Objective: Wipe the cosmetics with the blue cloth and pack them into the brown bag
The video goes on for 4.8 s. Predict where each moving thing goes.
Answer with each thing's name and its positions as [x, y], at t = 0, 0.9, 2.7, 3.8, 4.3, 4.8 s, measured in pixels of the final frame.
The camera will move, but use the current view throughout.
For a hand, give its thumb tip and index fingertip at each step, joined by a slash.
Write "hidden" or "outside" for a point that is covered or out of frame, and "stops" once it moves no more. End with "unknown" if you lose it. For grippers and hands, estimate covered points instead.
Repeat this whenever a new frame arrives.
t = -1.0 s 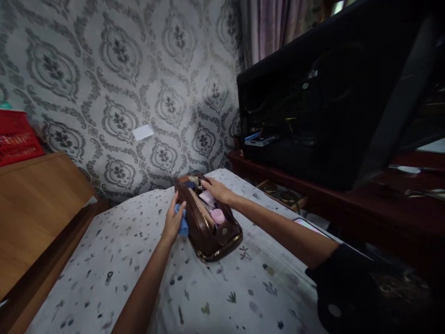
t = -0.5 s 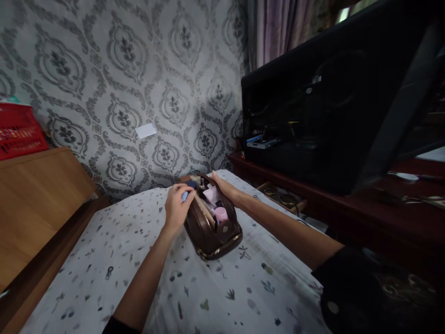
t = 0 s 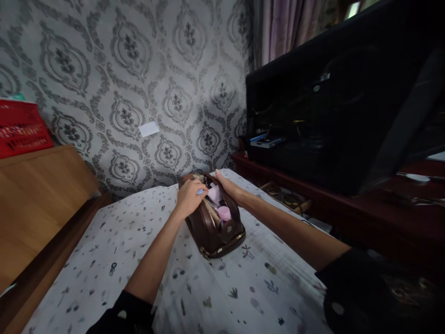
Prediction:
blue cloth: [200, 192] [183, 194] [154, 231] [146, 231] stops
left hand: [205, 191]/[209, 193] [184, 185]/[184, 180] [155, 223]/[154, 223] [181, 167]/[182, 167] unknown
right hand: [213, 169]/[203, 183] [199, 178]/[199, 178] [192, 197]/[202, 190] stops

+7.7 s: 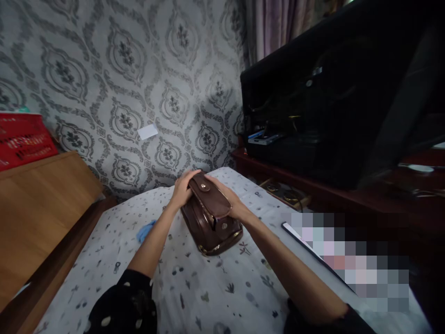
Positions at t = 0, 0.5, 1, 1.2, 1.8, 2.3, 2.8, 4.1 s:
left hand: [196, 185]/[201, 171] [216, 216]/[218, 193] [225, 224]/[227, 207] [224, 224]/[226, 207] [224, 226]/[225, 208] [222, 227]/[220, 210] [218, 226]/[213, 215] [174, 190]/[173, 190]
right hand: [207, 206]/[204, 177] [215, 204]/[210, 187] [223, 195]/[214, 187] [222, 191]/[214, 185] [210, 188]/[208, 193] [212, 191]/[205, 182] [211, 191]/[205, 183] [194, 209]/[208, 183]

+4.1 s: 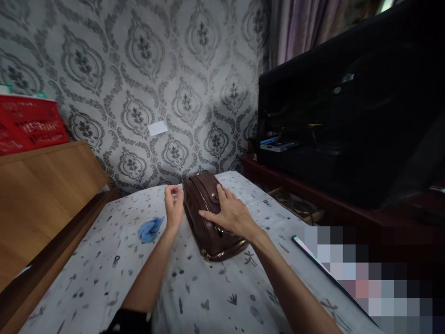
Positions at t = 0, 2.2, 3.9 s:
left hand: [181, 188]/[179, 188] [204, 163]/[201, 166] [199, 170]/[195, 172]

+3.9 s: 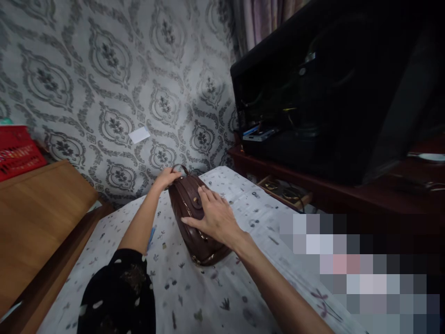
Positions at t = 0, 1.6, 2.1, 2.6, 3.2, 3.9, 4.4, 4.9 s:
left hand: [182, 174]/[178, 176] [174, 176]/[173, 182] [176, 177]/[175, 185] [191, 176]/[187, 178] [197, 179]/[191, 182] unknown
right hand: [183, 219]/[198, 189] [183, 217]/[196, 190] [183, 216]/[196, 190] [182, 218]/[198, 190] [182, 218]/[198, 190] [188, 215]/[198, 190] [188, 215]/[199, 191] [187, 215]/[198, 198]

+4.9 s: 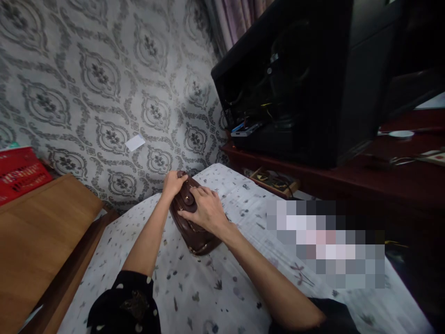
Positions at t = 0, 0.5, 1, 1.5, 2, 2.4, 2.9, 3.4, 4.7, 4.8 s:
left hand: [187, 176]/[183, 182] [190, 178]/[186, 185] [188, 182]/[186, 184] [173, 192]/[173, 190] [170, 193]/[174, 195] [169, 193]/[174, 195] [168, 192]/[171, 196] [184, 190]/[186, 185] [181, 186]/[186, 184] [181, 186]/[186, 184]
right hand: [179, 211]/[189, 195] [185, 206]/[189, 190] [186, 209]/[193, 190] [188, 212]/[195, 195] [183, 207]/[191, 187] [185, 204]/[190, 189] [186, 204]/[190, 189] [187, 202]/[190, 191] [191, 196]/[191, 188] [191, 196]/[190, 190]

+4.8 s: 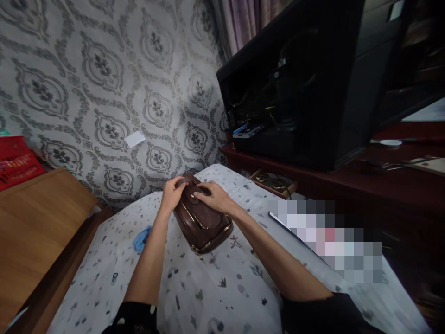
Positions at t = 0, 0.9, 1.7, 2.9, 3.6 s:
left hand: [185, 183]/[189, 182] [193, 187]/[194, 183] unknown
right hand: [195, 193]/[193, 188] [208, 188]/[200, 185] [200, 206]/[199, 193] [201, 211]/[205, 193] [214, 203]/[216, 189]

